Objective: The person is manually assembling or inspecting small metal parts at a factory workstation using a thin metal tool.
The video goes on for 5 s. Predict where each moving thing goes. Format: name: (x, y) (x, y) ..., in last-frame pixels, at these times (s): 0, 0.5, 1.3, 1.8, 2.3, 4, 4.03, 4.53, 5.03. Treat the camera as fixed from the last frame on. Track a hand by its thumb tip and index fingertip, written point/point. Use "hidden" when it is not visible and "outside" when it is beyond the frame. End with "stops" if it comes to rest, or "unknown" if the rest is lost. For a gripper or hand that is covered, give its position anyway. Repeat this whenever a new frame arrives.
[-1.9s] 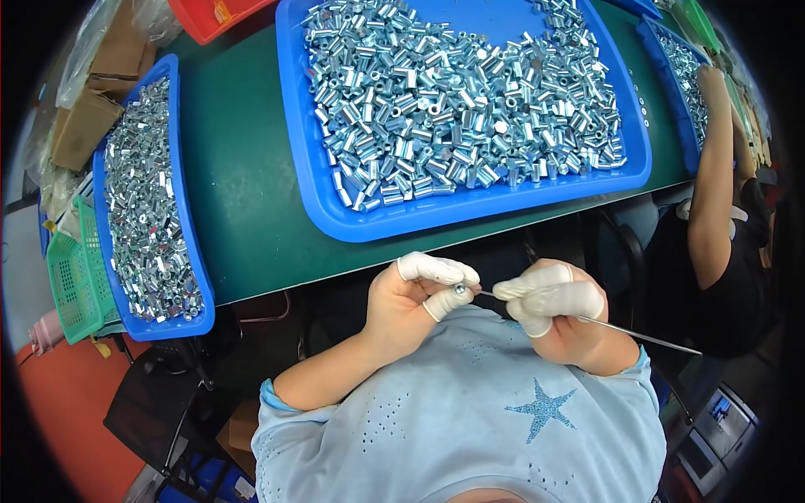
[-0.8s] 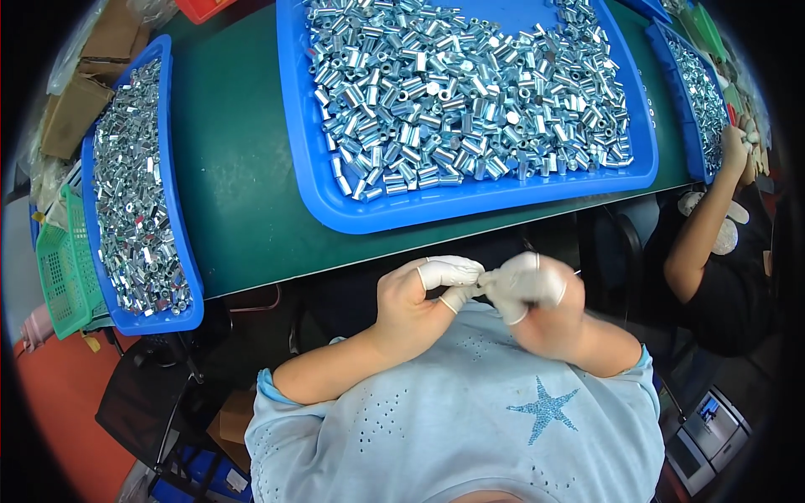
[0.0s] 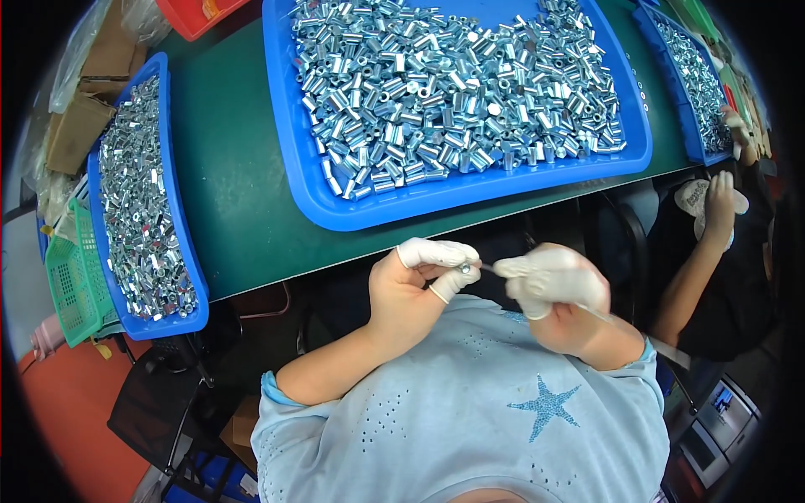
thin metal rod: (589, 311) (584, 317) (529, 284) (589, 325) (602, 315) (590, 308) (597, 307) (603, 317) (593, 310)
small silver metal sleeve: (465, 268) (463, 266) (473, 286) (462, 279) (463, 276) (446, 266) (437, 264) (434, 280) (373, 291)
left hand: (472, 276)/(461, 260) (469, 275)/(457, 254) (468, 293)/(465, 274) (465, 292)/(458, 271) (469, 289)/(459, 267) (464, 290)/(459, 271) (458, 286)/(450, 267) (444, 288)/(427, 268) (373, 298)/(347, 282)
right hand: (507, 282)/(522, 286) (511, 290)/(530, 286) (488, 305)/(487, 302) (501, 302)/(517, 300) (513, 307)/(531, 297) (501, 300)/(509, 292) (508, 303)/(521, 294) (516, 308)/(537, 299) (509, 306)/(528, 301)

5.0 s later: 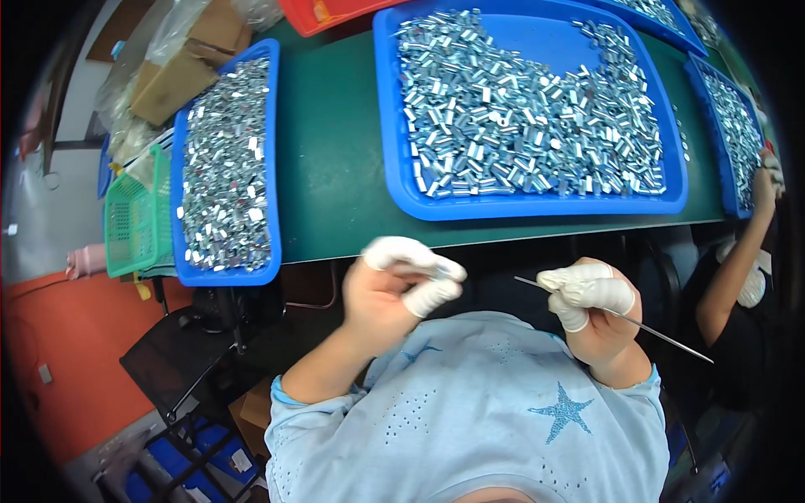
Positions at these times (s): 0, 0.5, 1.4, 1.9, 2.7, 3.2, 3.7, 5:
thin metal rod: (616, 314) (621, 308) (625, 300) (658, 314) (623, 332) (573, 294) (599, 295) (556, 298)
small silver metal sleeve: (674, 108) (674, 108) (674, 108) (666, 145) (544, 278) (516, 288) (511, 283) (510, 297)
left hand: (439, 279)/(421, 260) (325, 186)/(316, 192) (666, 103)/(670, 90) (663, 148)/(667, 143) (540, 283)/(546, 265) (520, 298)/(517, 281) (509, 294)/(507, 278) (509, 300)/(505, 283)
right hand: (549, 303)/(564, 298) (556, 304)/(569, 294) (589, 289)/(598, 282) (619, 292)/(631, 286) (565, 289)/(579, 285) (530, 299)/(536, 297) (533, 286)/(540, 286) (516, 303)/(525, 298)

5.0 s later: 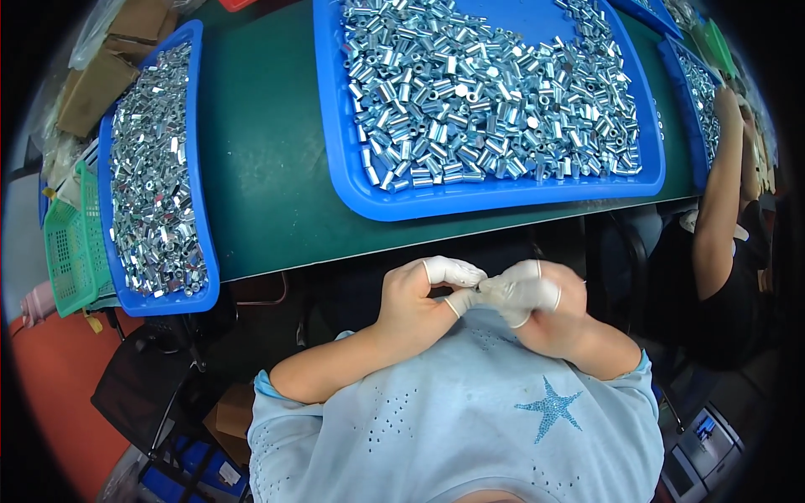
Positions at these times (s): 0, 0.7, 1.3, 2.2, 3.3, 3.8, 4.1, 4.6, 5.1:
thin metal rod: (535, 293) (594, 327) (584, 334) (541, 300) (557, 345) (589, 304) (585, 264) (594, 268) (610, 308)
small silver metal sleeve: (478, 288) (470, 276) (479, 282) (481, 286) (488, 297) (485, 280) (434, 278) (437, 271) (439, 263)
left hand: (478, 293)/(472, 276) (478, 287)/(468, 267) (481, 291)/(474, 269) (483, 297)/(479, 279) (486, 315)/(488, 300) (486, 300)/(485, 283) (424, 287)/(422, 268) (248, 181)/(238, 188) (425, 237)/(450, 250)
right hand: (489, 301)/(501, 296) (524, 300)/(537, 297) (511, 305)/(520, 302) (497, 304)/(501, 305) (501, 321)/(511, 328) (500, 303)/(513, 309) (508, 289)/(520, 287) (522, 282)/(533, 276) (540, 293)/(559, 289)

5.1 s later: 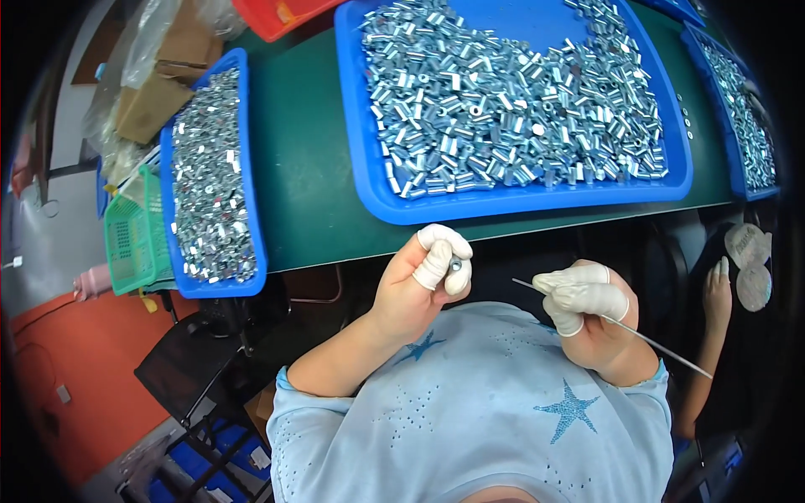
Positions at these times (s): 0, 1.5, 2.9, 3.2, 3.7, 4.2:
thin metal rod: (613, 321) (582, 321) (616, 336) (626, 307) (604, 308) (556, 345)
small silver metal sleeve: (455, 265) (512, 289) (503, 287) (508, 286) (468, 276) (469, 283)
left hand: (441, 241)/(464, 254) (502, 271)/(513, 281) (492, 269)/(513, 279) (495, 267)/(516, 277) (455, 258)/(475, 267) (453, 266)/(473, 271)
right hand: (545, 300)/(559, 296) (517, 300)/(524, 297) (558, 310)/(570, 307) (568, 319)/(577, 301) (585, 402)/(590, 354) (564, 417)/(568, 368)

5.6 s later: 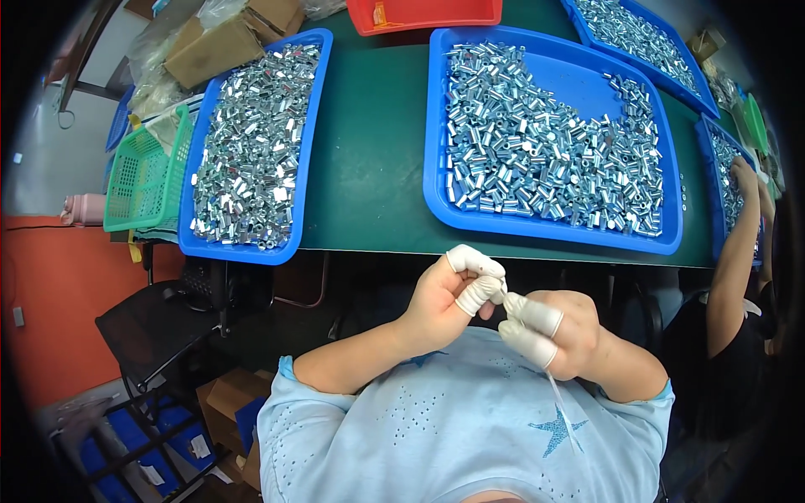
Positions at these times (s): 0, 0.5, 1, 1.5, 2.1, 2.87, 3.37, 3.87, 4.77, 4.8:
thin metal rod: (547, 368) (612, 287) (626, 302) (607, 319) (644, 341) (575, 359) (581, 306) (572, 316) (551, 337) (549, 336)
small silver metal sleeve: (682, 177) (682, 177) (682, 177) (682, 177) (616, 258) (517, 296) (500, 305) (491, 298) (483, 293) (484, 294)
left hand: (494, 284)/(496, 277) (361, 172)/(349, 172) (524, 60)/(513, 72) (672, 168)/(679, 162) (613, 259)/(627, 248) (514, 297)/(523, 281) (498, 312)/(503, 290) (493, 302)/(496, 284) (489, 302)/(491, 278) (489, 302)/(491, 279)
right hand: (517, 324)/(518, 327) (570, 286)/(576, 285) (587, 298)/(593, 294) (580, 309)/(587, 302) (614, 319)/(623, 316) (535, 305)/(539, 303) (514, 308)/(515, 303) (561, 308)/(564, 278) (554, 388)/(550, 355) (551, 386)/(549, 354)

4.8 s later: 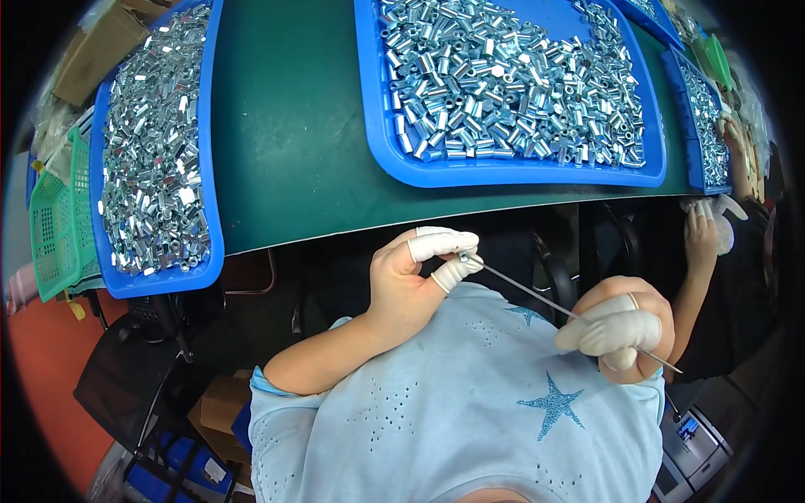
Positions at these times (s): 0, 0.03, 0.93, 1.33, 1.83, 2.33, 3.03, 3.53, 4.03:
thin metal rod: (575, 316) (572, 314) (572, 264) (559, 309) (594, 272) (618, 282) (595, 277) (602, 271) (621, 281)
small silver metal sleeve: (463, 257) (464, 257) (479, 255) (490, 261) (495, 254) (488, 239) (502, 252) (506, 260) (488, 245)
left hand: (472, 266)/(470, 237) (472, 266)/(471, 238) (472, 266)/(479, 248) (488, 266)/(488, 251) (490, 263)/(490, 249) (497, 248)/(491, 224) (501, 264)/(498, 244) (501, 268)/(497, 252) (494, 252)/(491, 232)
right hand: (590, 379)/(575, 335) (587, 377)/(573, 334) (494, 267)/(499, 266) (506, 281)/(514, 275) (525, 260)/(530, 261) (555, 270)/(570, 260) (523, 266)/(534, 259) (526, 265)/(541, 270) (551, 273)/(571, 266)

